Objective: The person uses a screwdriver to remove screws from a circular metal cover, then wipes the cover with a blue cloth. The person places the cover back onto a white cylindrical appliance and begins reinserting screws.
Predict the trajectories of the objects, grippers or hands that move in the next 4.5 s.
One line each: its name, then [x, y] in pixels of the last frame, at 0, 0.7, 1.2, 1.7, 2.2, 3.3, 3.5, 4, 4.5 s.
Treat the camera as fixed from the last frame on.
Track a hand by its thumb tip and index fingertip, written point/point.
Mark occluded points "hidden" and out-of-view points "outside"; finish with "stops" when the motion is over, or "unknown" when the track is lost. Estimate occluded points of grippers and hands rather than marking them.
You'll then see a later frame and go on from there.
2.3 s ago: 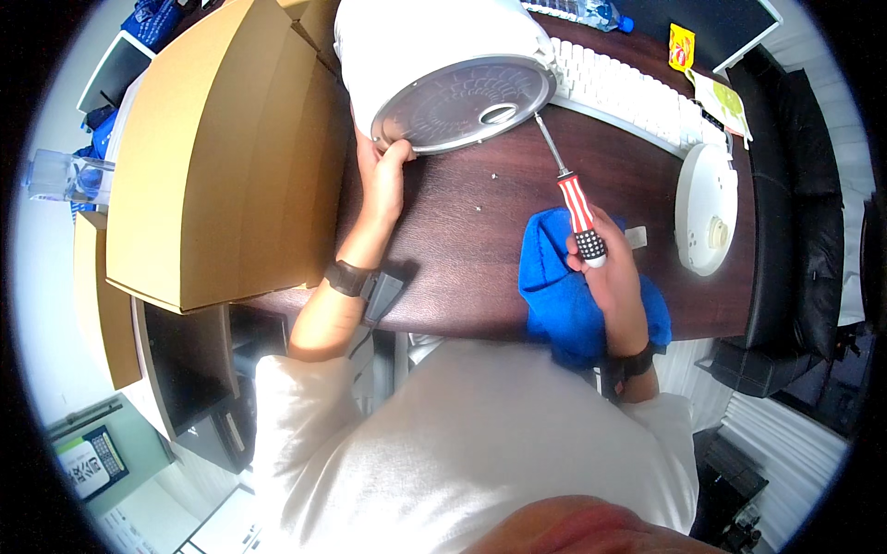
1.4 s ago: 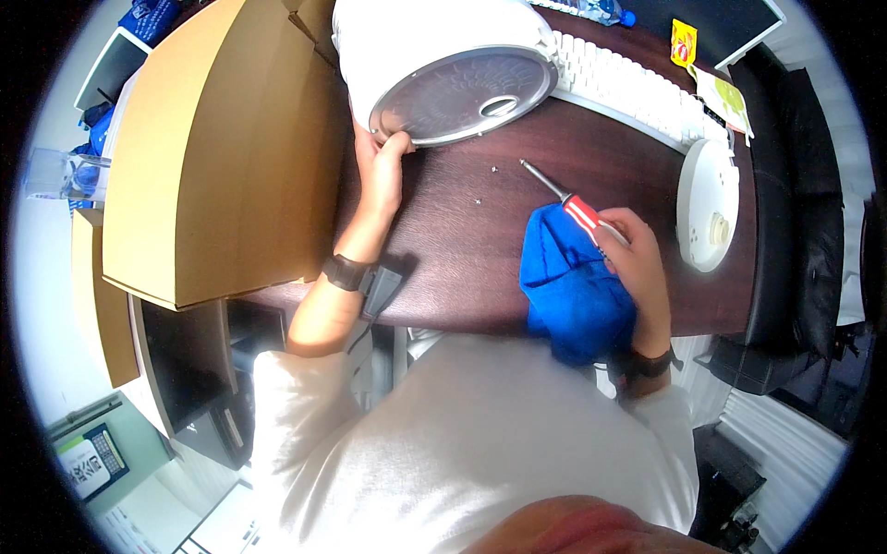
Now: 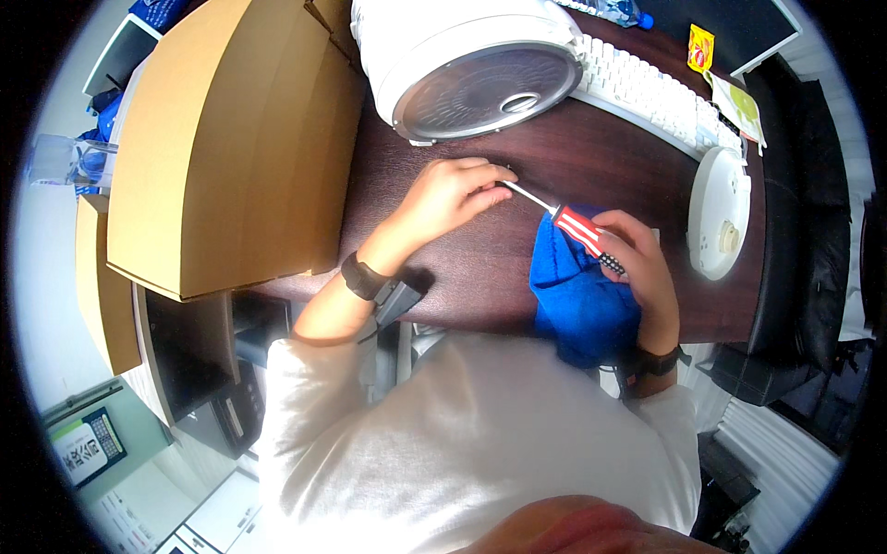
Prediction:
stars-and-stripes screwdriver: [571, 222] [581, 203] [562, 198] [565, 195] [582, 189] [584, 189] [585, 190] [587, 187] [583, 198]
white rice cooker with metal cover: [468, 60] [468, 60] [468, 60] [464, 58] hidden [472, 55] [477, 55] [488, 56] [502, 57]
left hand: [506, 197]/[511, 178] [486, 189]/[488, 173] [422, 119]/[346, 70] [407, 104]/[357, 72] unknown
right hand: [599, 235]/[592, 228] [606, 225]/[599, 209] [584, 221]/[578, 204] [588, 219]/[583, 202] [601, 214]/[597, 196] [607, 209]/[596, 193] [610, 206]/[599, 193] [602, 208]/[611, 190] [625, 207]/[595, 206]

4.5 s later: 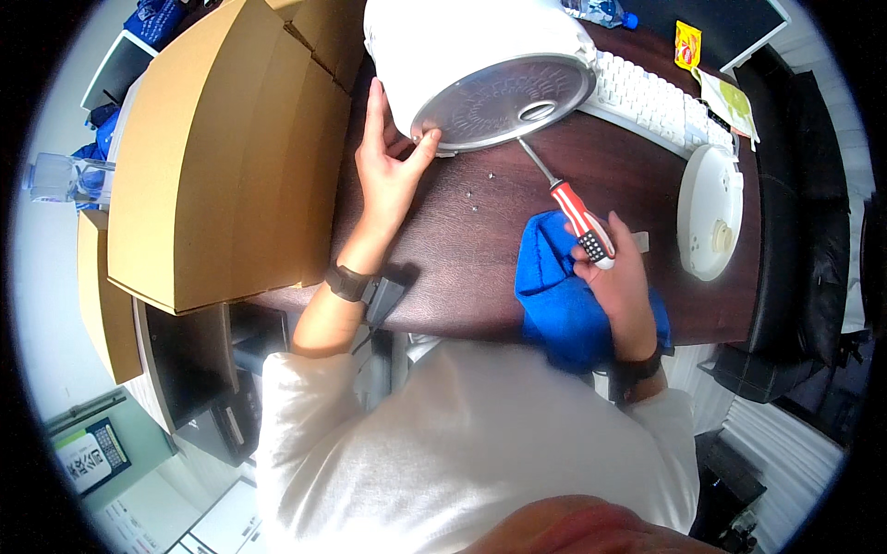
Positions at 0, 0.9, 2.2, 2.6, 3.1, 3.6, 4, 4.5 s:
white rice cooker with metal cover: [481, 66] [457, 57] stops
left hand: [436, 132]/[379, 81] [418, 127]/[378, 97] stops
right hand: [613, 211]/[582, 211] [609, 215]/[589, 207] [604, 213]/[600, 199] [601, 211]/[580, 203] [579, 226]/[597, 201] [561, 226]/[584, 198] [584, 214]/[582, 199] [554, 233]/[574, 204]

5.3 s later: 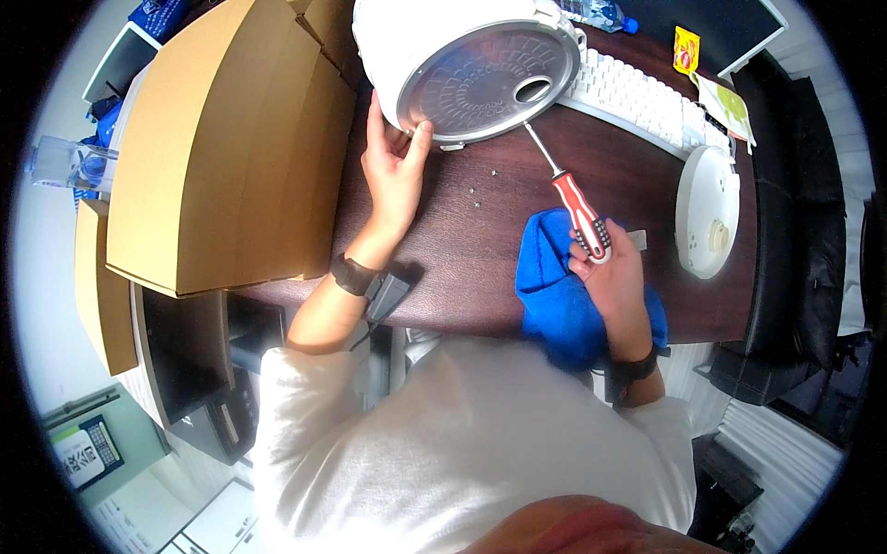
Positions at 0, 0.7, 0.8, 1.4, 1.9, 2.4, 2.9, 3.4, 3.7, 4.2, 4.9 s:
right hand: [611, 214]/[584, 218] [586, 218]/[579, 212] [596, 213]/[579, 210] [599, 213]/[576, 213] [573, 228]/[589, 208] [594, 214]/[595, 199] [588, 218]/[591, 199] [566, 228]/[586, 200] [571, 217]/[575, 202] [549, 233]/[576, 202] [566, 237]/[587, 217]

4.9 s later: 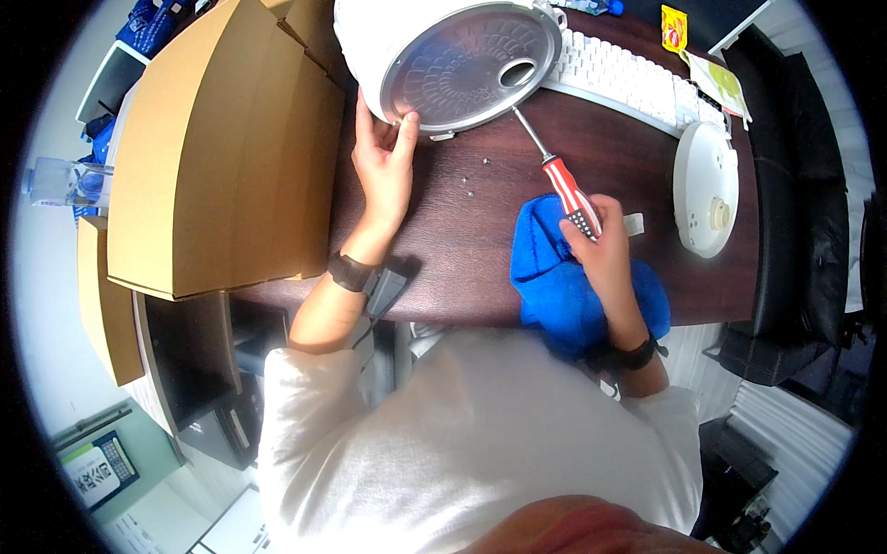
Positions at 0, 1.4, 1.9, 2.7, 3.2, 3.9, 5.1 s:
stars-and-stripes screwdriver: [561, 179] [562, 180] [562, 179] [560, 208] [558, 213] [546, 218] [553, 214]
white rice cooker with metal cover: [450, 53] [453, 51] [456, 52] [459, 55] [474, 58] stops
small silver screw: [514, 107] [515, 107] [516, 108] [496, 157] [499, 159] [471, 171] [481, 175]
left hand: [414, 115]/[365, 82] [417, 115]/[367, 83] [419, 114]/[369, 81] [421, 117]/[369, 83] [432, 122]/[391, 86] [475, 192]/[481, 169] [477, 189]/[478, 175]
right hand: [562, 222]/[582, 201] [595, 201]/[582, 190] [582, 201]/[583, 184] [581, 233]/[578, 208] [578, 239]/[577, 214] [576, 242]/[569, 221] [590, 234]/[576, 215]

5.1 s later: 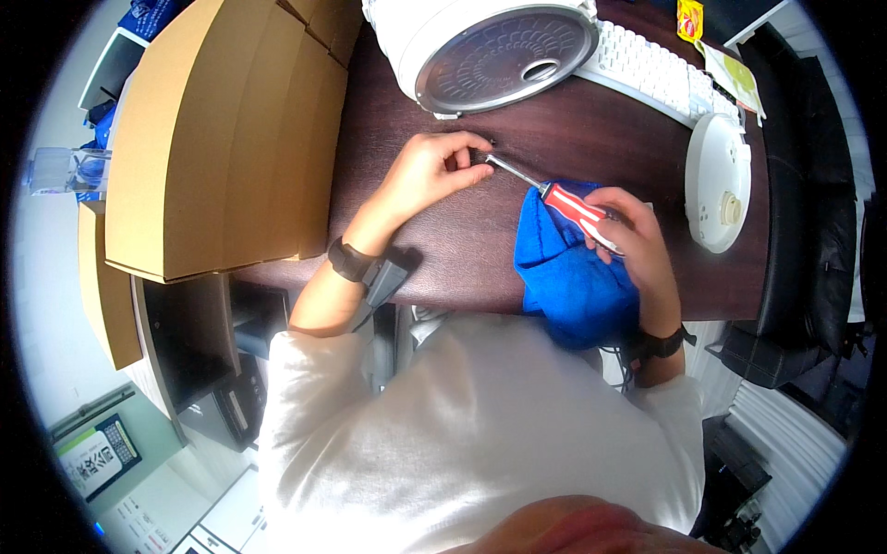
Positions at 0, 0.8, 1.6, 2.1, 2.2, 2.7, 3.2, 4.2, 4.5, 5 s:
stars-and-stripes screwdriver: [561, 199] [626, 152] [622, 146] [575, 160] [567, 155] [559, 145] [550, 150] stops
white rice cooker with metal cover: [482, 44] [482, 44] [458, 33] [429, 29] [423, 30] [422, 36] [423, 41] stops
left hand: [482, 170]/[484, 156] [435, 117]/[427, 116] [444, 13]/outside [417, 50]/[336, 12] [408, 57]/[331, 23] [393, 68]/[313, 46] stops
right hand: [599, 222]/[585, 201] [656, 180]/[639, 159] [647, 173]/[631, 151] [591, 200]/[593, 165] [585, 197]/[586, 161] [580, 177]/[577, 150] [577, 181]/[571, 155] [576, 185]/[569, 158] [573, 187]/[568, 160] [571, 182]/[568, 166]

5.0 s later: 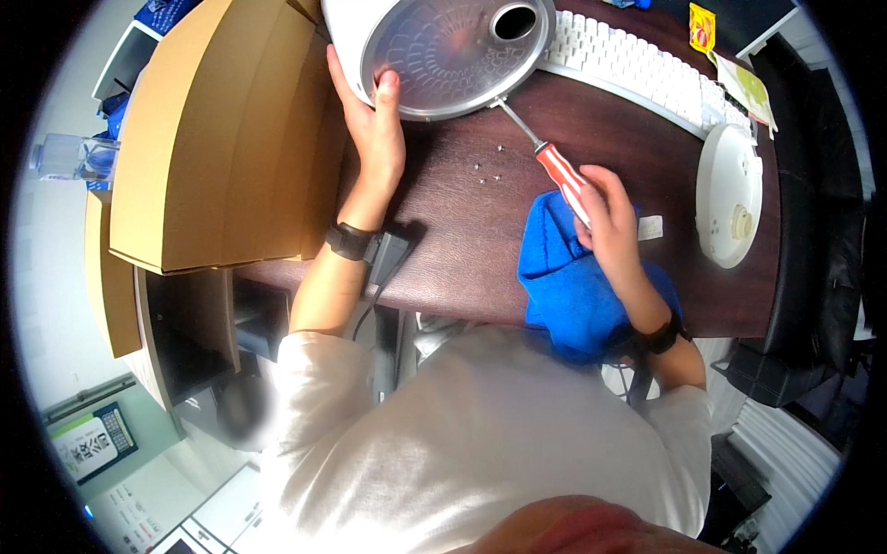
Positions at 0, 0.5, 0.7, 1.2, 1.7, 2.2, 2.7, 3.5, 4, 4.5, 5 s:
stars-and-stripes screwdriver: [557, 165] [553, 166] [554, 162] [566, 155] [561, 158] [562, 155] [558, 149] [570, 145] [566, 151] stops
white rice cooker with metal cover: [441, 46] [441, 46] [441, 44] [442, 43] [443, 42] [443, 43] [420, 52] [432, 38] stops
left hand: [397, 69]/[328, 49] [398, 72]/[344, 48] [402, 73]/[333, 52] [402, 72]/[332, 50] [408, 73]/[335, 52] [405, 71]/[339, 49] [387, 69]/[344, 44] [395, 72]/[346, 45] [399, 71]/[339, 48] [388, 68]/[351, 40] [397, 71]/[338, 48]
right hand: [580, 192]/[578, 176] [569, 187]/[567, 178] [567, 189]/[577, 173] [613, 169]/[587, 175] [575, 188]/[596, 160] [599, 170]/[574, 184] [575, 179]/[599, 158] [626, 154]/[599, 171] [577, 180]/[605, 162] [582, 169]/[601, 160] [603, 159]/[575, 175]

